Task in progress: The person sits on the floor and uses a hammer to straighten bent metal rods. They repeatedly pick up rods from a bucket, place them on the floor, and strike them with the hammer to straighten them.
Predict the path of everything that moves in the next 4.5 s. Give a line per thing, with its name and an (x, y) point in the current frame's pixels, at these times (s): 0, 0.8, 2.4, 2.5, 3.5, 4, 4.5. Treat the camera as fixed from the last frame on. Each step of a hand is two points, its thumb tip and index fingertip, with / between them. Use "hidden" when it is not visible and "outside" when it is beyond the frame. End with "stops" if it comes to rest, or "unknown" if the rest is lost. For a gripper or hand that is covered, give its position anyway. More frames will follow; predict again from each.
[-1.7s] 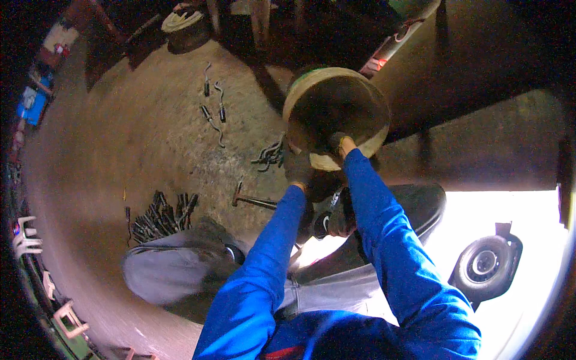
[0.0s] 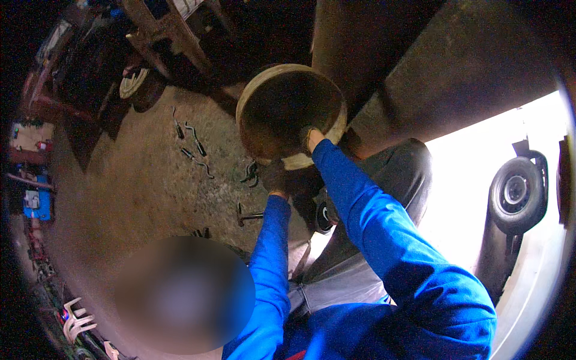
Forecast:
green plastic bucket: (291, 115) (300, 122) (296, 123) (295, 123) (277, 83) (265, 75) (262, 75)
bent metal rod with threaded socket: hidden hidden hidden hidden (289, 51) (285, 34) (280, 40)
left hand: (281, 163)/(279, 160) (284, 161)/(274, 158) (281, 172)/(278, 166) (281, 174)/(278, 168) (260, 121)/(254, 123) (254, 91)/(237, 101) (246, 196)/(243, 190)

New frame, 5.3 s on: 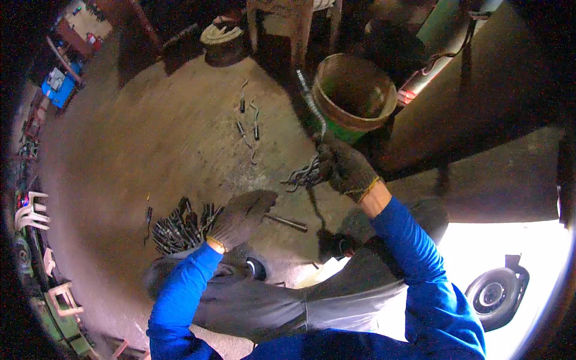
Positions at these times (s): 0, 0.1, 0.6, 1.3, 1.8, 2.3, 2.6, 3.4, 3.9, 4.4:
bent metal rod with threaded socket: (312, 104) (288, 125) (250, 164) (250, 165) (254, 163) (255, 164) (255, 164) (259, 171) stops
left hand: (267, 210)/(270, 198) (267, 208)/(273, 198) (271, 218)/(277, 196) (266, 220)/(273, 214) (266, 212)/(273, 210) (266, 215)/(271, 212) (264, 218)/(270, 214) (268, 220)/(271, 217) (268, 219)/(267, 206) (271, 221)/(278, 215)
right hand: (329, 138)/(317, 139) (309, 155)/(297, 161) (282, 204)/(269, 215) (282, 213)/(271, 224) (278, 208)/(270, 213) (281, 212)/(272, 228) (282, 213)/(273, 226) (287, 244)/(264, 235) (285, 236)/(268, 242) (286, 256)/(275, 246)

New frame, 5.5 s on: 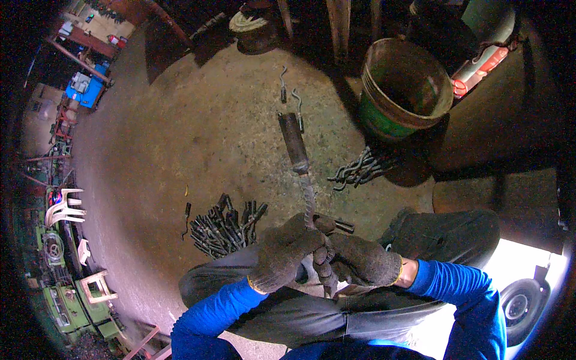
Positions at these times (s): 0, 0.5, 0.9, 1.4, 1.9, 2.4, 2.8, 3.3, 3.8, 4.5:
bent metal rod with threaded socket: (305, 182) (305, 182) (304, 182) (294, 173) (286, 193) (291, 191) (294, 189) (289, 194) stops
metal hammer: (342, 225) (342, 225) (342, 225) (326, 220) (323, 219) (316, 213) (318, 195) (307, 201) (307, 194) (311, 192)
left hand: (320, 238)/(327, 225) (321, 239)/(327, 225) (319, 236)/(325, 224) (290, 204)/(293, 197) (279, 204)/(272, 200) (286, 197)/(277, 194) (288, 191)/(280, 189) (281, 193)/(276, 195) (278, 195)/(272, 194) (282, 194)/(277, 195)
right hand: (333, 269)/(321, 258) (332, 261)/(323, 256) (336, 268)/(317, 260) (331, 233)/(336, 225) (338, 229)/(339, 220) (316, 222)/(324, 226) (319, 212)/(323, 209) (306, 215)/(314, 210) (307, 208)/(313, 203) (318, 207)/(323, 199)

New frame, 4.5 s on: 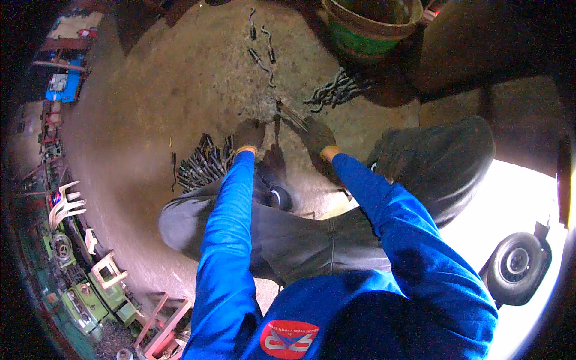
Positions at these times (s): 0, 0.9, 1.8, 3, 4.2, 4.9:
right hand: (299, 131)/(305, 124) (290, 133)/(294, 125) (285, 130)/(296, 124) (295, 137)/(297, 127) (293, 131)/(301, 127) (295, 130)/(299, 125)

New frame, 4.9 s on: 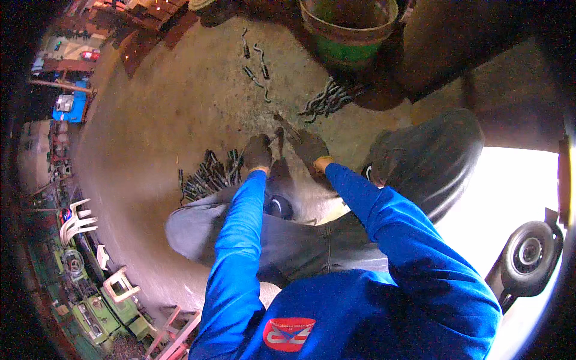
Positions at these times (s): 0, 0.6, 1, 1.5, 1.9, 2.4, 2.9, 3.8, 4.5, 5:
bent metal rod with threaded socket: (273, 139) (278, 136) (273, 138) (283, 134) (277, 136) (260, 137) (207, 109) (166, 193) (159, 203) (162, 209)
metal hammer: (287, 126) (287, 132) (306, 133) (297, 121) (285, 127) (295, 141) (311, 135) (315, 143) stops
left hand: (264, 145)/(266, 140) (269, 143)/(271, 139) (263, 146)/(261, 144) (273, 150)/(276, 147) (271, 150)/(270, 148) (261, 156)/(256, 153) (219, 116)/(216, 111) (158, 168)/(157, 168) (149, 176)/(141, 178) (153, 183)/(137, 178)
right hand: (291, 142)/(295, 137) (291, 142)/(289, 133) (307, 143)/(316, 140) (299, 145)/(305, 135) (289, 153)/(294, 139) (297, 150)/(305, 149) (310, 150)/(316, 150) (313, 154)/(322, 153) stops

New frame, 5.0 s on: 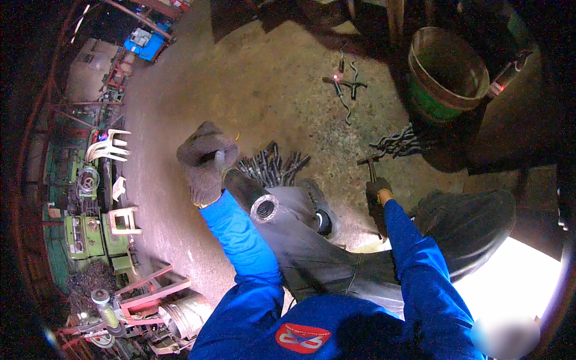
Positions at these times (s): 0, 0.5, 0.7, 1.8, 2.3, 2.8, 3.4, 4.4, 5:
bent metal rod with threaded socket: (236, 181) (232, 194) (228, 196) (214, 188) (221, 191) (211, 191) (214, 195) (203, 182) (202, 186)
left hand: (236, 153)/(224, 142) (240, 155)/(228, 150) (236, 155)/(225, 152) (220, 152)/(207, 144) (220, 154)/(209, 149) (216, 154)/(203, 147) stops

